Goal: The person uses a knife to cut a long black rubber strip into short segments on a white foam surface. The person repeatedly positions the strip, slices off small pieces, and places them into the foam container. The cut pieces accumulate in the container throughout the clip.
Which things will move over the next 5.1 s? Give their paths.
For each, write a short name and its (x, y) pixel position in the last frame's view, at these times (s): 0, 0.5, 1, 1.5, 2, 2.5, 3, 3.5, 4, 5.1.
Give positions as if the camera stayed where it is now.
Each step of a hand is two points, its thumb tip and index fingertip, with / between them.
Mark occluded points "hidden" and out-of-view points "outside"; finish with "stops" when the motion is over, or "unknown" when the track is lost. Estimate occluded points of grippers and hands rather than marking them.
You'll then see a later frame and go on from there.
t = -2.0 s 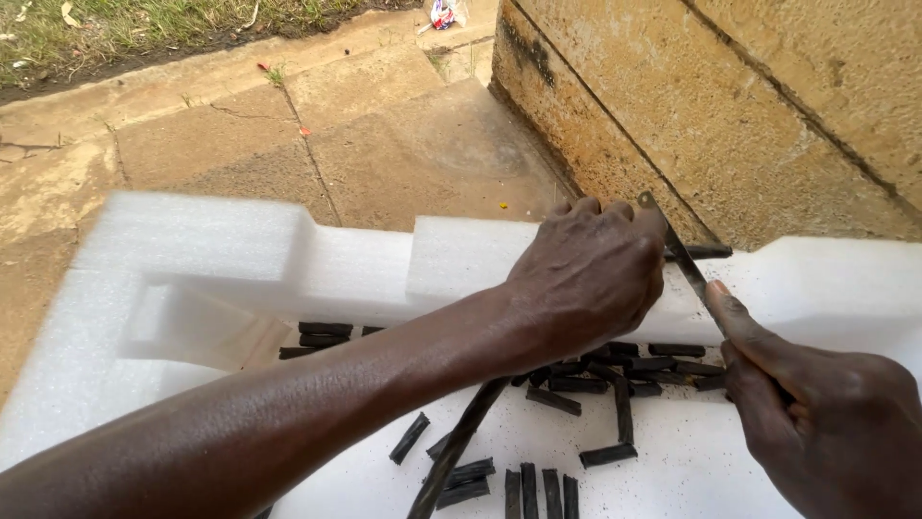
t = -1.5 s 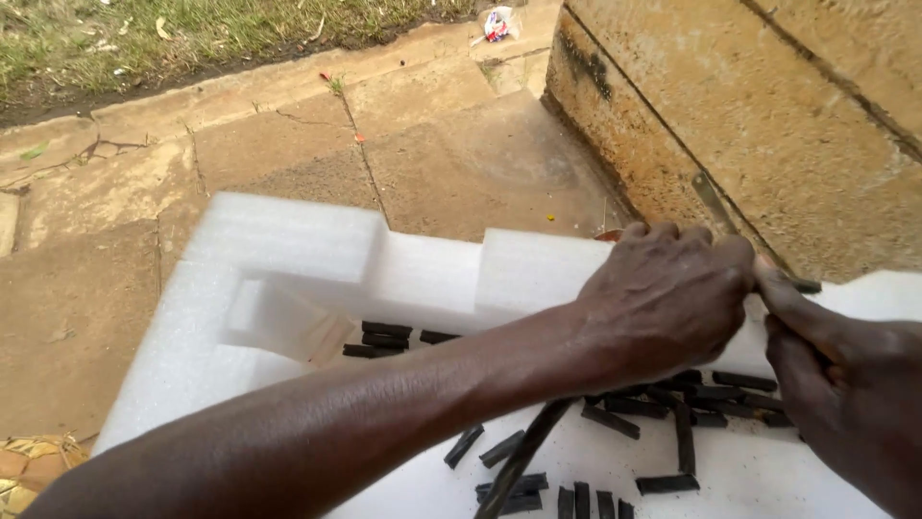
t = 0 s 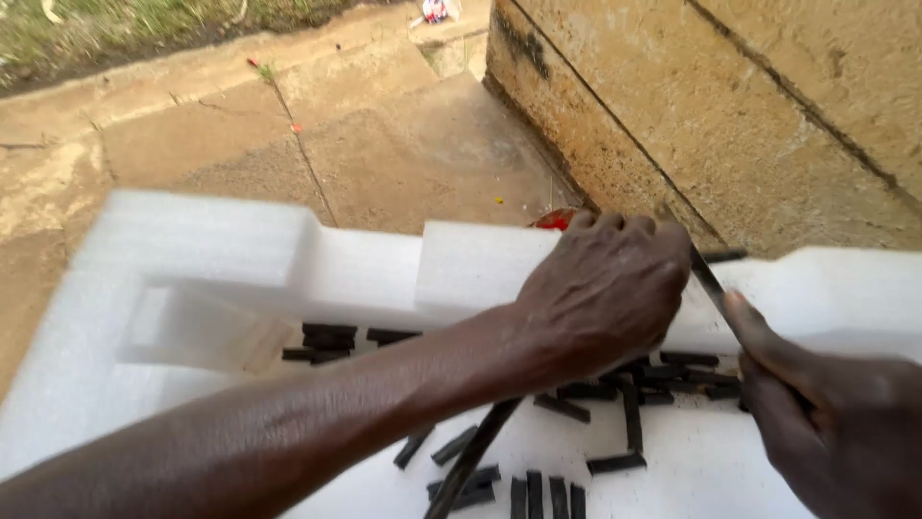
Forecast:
long black rubber strip: (490, 425) (494, 425) (493, 425) (500, 424) (488, 406) (486, 421) (487, 426) (488, 415) (479, 392) (637, 315)
metal hacksaw blade: (709, 283) (705, 245) (713, 281) (675, 213) (747, 306) (676, 211) (715, 276) (785, 291) (673, 424) (642, 406)
left hand: (679, 266)/(666, 282) (675, 281)/(674, 267) (662, 275)/(675, 226) (682, 264)/(671, 274) (674, 249)/(664, 272) (663, 278)/(661, 266) (679, 257)/(671, 274) (684, 248)/(662, 269) (683, 205)/(673, 230) (635, 326)/(642, 335)
right hand: (763, 344)/(724, 288) (741, 312)/(722, 251) (747, 346)/(725, 287) (721, 300)/(689, 275) (805, 417)/(772, 342) (731, 321)/(694, 255) (753, 343)/(721, 282) (813, 357)/(803, 272) (779, 486)/(740, 438) (647, 336)/(642, 310)

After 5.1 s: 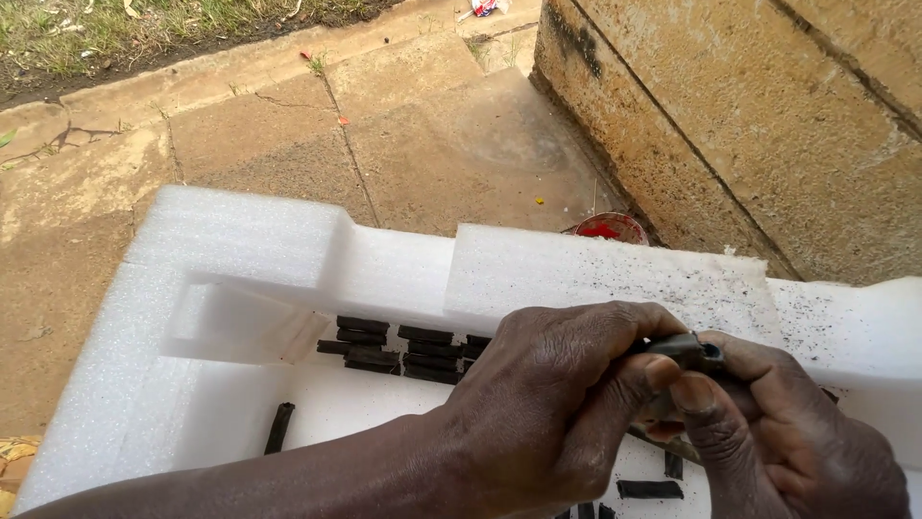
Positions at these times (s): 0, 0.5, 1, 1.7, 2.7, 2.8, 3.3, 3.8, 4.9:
long black rubber strip: (670, 350) (657, 354) (431, 505) (427, 455) (420, 470) (417, 477) (413, 493) (408, 504) (423, 489)
metal hacksaw blade: (671, 445) (658, 444) (676, 455) (593, 395) (610, 402) (563, 415) (535, 443) (521, 474) (776, 280)
left hand: (666, 367)/(674, 375) (651, 374)/(666, 368) (639, 370)/(636, 377) (600, 305)/(594, 301) (601, 291)/(593, 281) (594, 300)/(596, 283) (608, 294)/(610, 283) (613, 294)/(611, 288) (613, 312)/(612, 286)
right hand: (680, 371)/(677, 342) (682, 388)/(681, 332) (691, 372)/(695, 337) (674, 437)/(650, 419) (675, 446)/(689, 416) (631, 431)/(738, 483) (656, 505)/(661, 454) (624, 487)/(630, 485) (792, 329)/(772, 272)

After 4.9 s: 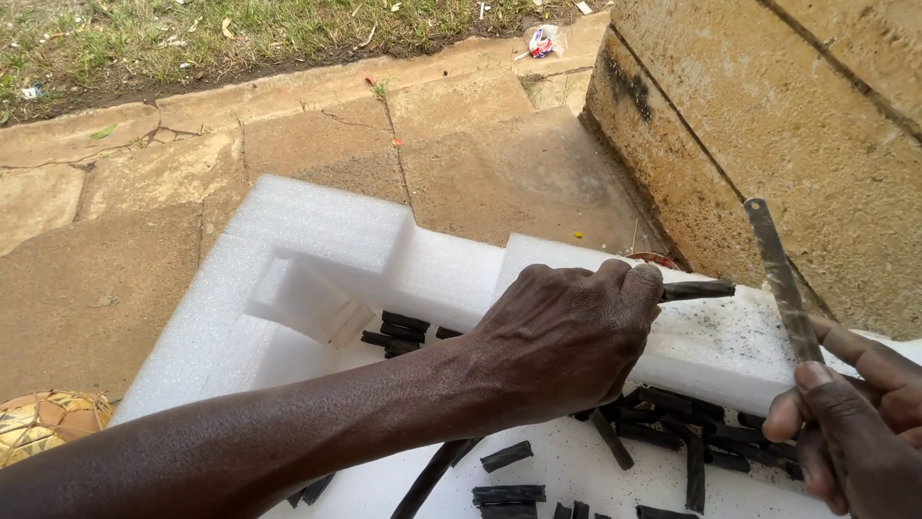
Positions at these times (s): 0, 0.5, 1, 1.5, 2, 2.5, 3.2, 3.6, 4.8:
long black rubber strip: (444, 460) (442, 463) (442, 462) (441, 465) (441, 461) (444, 457) (468, 455) (464, 457) (472, 454)
metal hacksaw blade: (795, 320) (791, 319) (784, 322) (780, 325) (775, 319) (786, 313) (715, 318) (695, 328) (703, 344)
left hand: (632, 324)/(633, 301) (630, 338)/(638, 303) (633, 333)/(640, 300) (638, 330)/(641, 299) (645, 322)/(636, 302) (658, 321)/(617, 317) (648, 325)/(617, 321) (649, 329)/(634, 305) (651, 298)/(634, 317)
right hand: (807, 367)/(793, 313) (809, 366)/(800, 310) (801, 368)/(794, 312) (798, 369)/(789, 314) (793, 384)/(791, 309) (799, 376)/(800, 311) (741, 386)/(734, 302) (729, 402)/(707, 319) (752, 422)/(714, 357)

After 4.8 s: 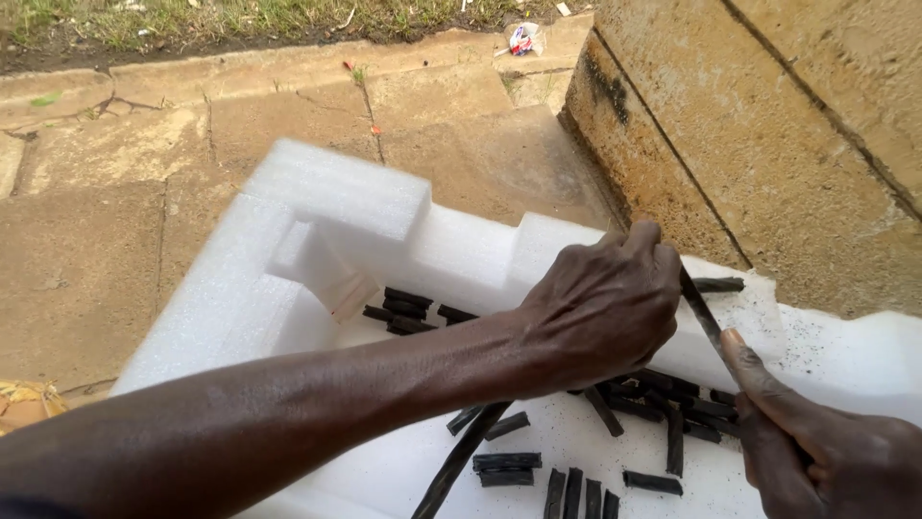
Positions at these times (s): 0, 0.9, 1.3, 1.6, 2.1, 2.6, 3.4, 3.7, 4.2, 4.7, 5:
long black rubber strip: (481, 427) (469, 434) (471, 431) (470, 433) (473, 420) (448, 420) (460, 428) (469, 418) (522, 421) (558, 409) (570, 422)
metal hacksaw blade: (706, 320) (649, 232) (706, 328) (687, 282) (709, 311) (668, 219) (716, 303) (750, 327) (745, 329) (713, 321) (662, 250)
left hand: (659, 277)/(641, 295) (658, 286)/(657, 293) (666, 284)/(648, 308) (654, 288)/(650, 293) (664, 283)/(652, 295) (674, 291)/(667, 301) (689, 306)/(659, 300) (699, 303)/(667, 296) (682, 322)/(646, 324) (656, 313)/(638, 323) (663, 314)/(628, 328)
right hand: (748, 391)/(718, 331) (712, 348)/(679, 288) (715, 429)/(784, 396) (715, 353)/(698, 289) (729, 375)/(708, 307) (726, 357)/(700, 292) (719, 370)/(709, 304) (757, 399)/(747, 325) (751, 405)/(737, 328) (736, 412)/(720, 339) (698, 353)/(669, 268)

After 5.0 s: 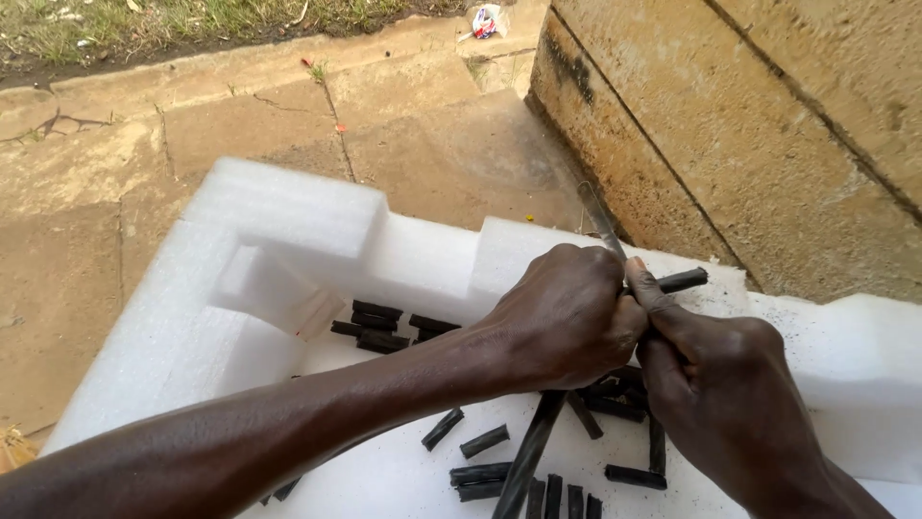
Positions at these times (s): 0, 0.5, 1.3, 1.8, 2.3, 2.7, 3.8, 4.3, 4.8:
long black rubber strip: (542, 424) (543, 420) (517, 421) (483, 401) (471, 396) (459, 400) (455, 437) (496, 443) (476, 426)
metal hacksaw blade: (614, 248) (635, 276) (633, 279) (854, 346) (560, 443) stops
left hand: (629, 305)/(595, 322) (625, 302)/(594, 322) (630, 295)/(595, 316) (631, 289)/(635, 311) (642, 296)/(631, 318) (649, 307)/(649, 330) (656, 386)/(621, 385) (698, 394)/(614, 423) (718, 336)/(651, 388)
right hand: (668, 340)/(634, 254) (682, 371)/(649, 294) (669, 341)/(644, 269) (890, 420)/(872, 364) (680, 318)/(675, 254) (664, 324)/(655, 292) unknown

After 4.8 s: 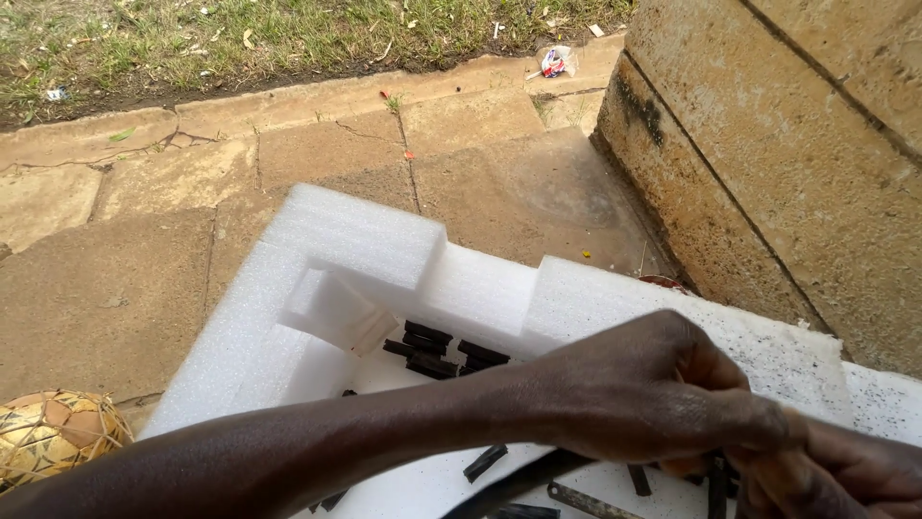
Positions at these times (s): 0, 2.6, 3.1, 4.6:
long black rubber strip: (530, 476) (565, 457) (590, 462) (616, 468)
metal hacksaw blade: (598, 507) (849, 404) (714, 360) (729, 360)
left hand: (796, 422)/(718, 465) (671, 352)/(643, 354) (679, 351)/(667, 344) (697, 345)/(679, 337)
right hand: (785, 440)/(709, 402) (913, 512)/(902, 425) (756, 434)/(740, 352) (786, 457)/(759, 399)

